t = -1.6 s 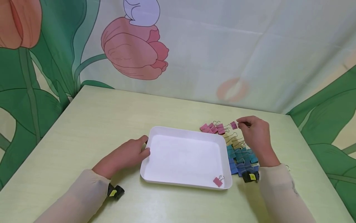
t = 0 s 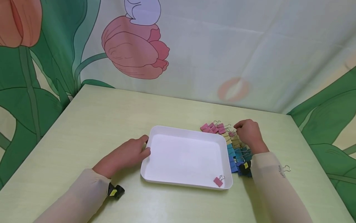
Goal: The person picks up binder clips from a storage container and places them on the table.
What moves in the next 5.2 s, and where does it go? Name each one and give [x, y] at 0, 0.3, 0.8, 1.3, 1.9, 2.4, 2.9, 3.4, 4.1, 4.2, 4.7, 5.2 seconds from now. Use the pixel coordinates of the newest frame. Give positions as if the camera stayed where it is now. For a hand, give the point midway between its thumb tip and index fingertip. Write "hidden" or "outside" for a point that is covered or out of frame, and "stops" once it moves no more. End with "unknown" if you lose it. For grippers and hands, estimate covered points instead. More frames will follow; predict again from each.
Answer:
small pink binder clip: [219, 181] [219, 181] [219, 181] [219, 181] [219, 181] [216, 172] [214, 162] [226, 143] [243, 132] [245, 132] [255, 137] [254, 140]
right hand: [226, 126] [228, 124] [226, 129] [215, 151] [208, 171] [208, 171] [209, 157] [220, 141] [234, 130] [236, 129] [246, 132] [245, 135]

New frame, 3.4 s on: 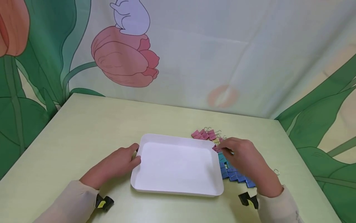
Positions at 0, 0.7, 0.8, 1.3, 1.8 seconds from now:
small pink binder clip: [216, 149] [232, 137] [235, 137] [245, 141] [244, 145]
right hand: [211, 147] [224, 135] [226, 134] [236, 137] [235, 140]

